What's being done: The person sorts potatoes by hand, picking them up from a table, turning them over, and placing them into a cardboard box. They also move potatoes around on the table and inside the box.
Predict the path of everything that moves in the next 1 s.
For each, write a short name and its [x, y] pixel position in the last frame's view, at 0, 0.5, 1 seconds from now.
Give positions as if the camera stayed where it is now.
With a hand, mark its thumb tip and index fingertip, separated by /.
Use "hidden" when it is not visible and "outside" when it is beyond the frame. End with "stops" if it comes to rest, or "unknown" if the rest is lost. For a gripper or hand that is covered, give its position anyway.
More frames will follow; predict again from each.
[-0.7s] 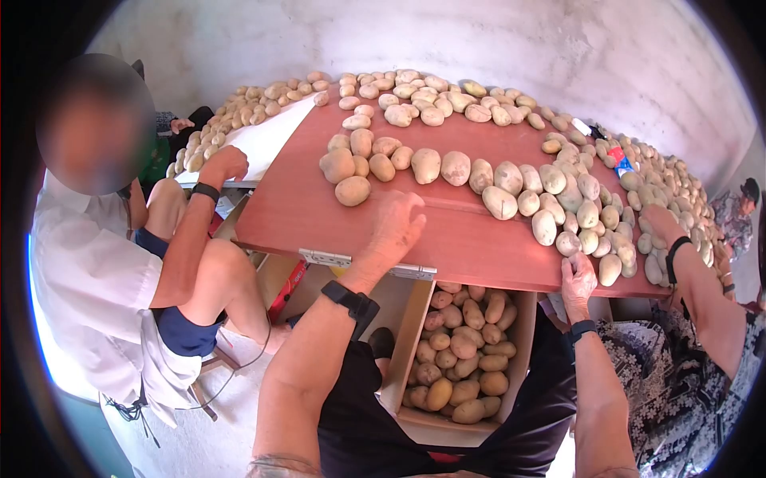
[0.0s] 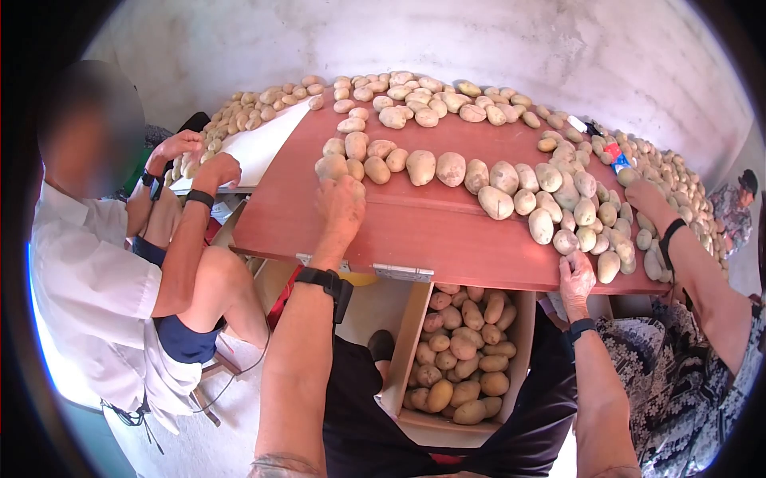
round tan potato: [351, 196] [355, 196] [382, 222]
large pale oval potato: [333, 168] [303, 194] [303, 194]
left hand: [361, 201]/[351, 183] [364, 211]/[354, 188] [384, 223]/[378, 201]

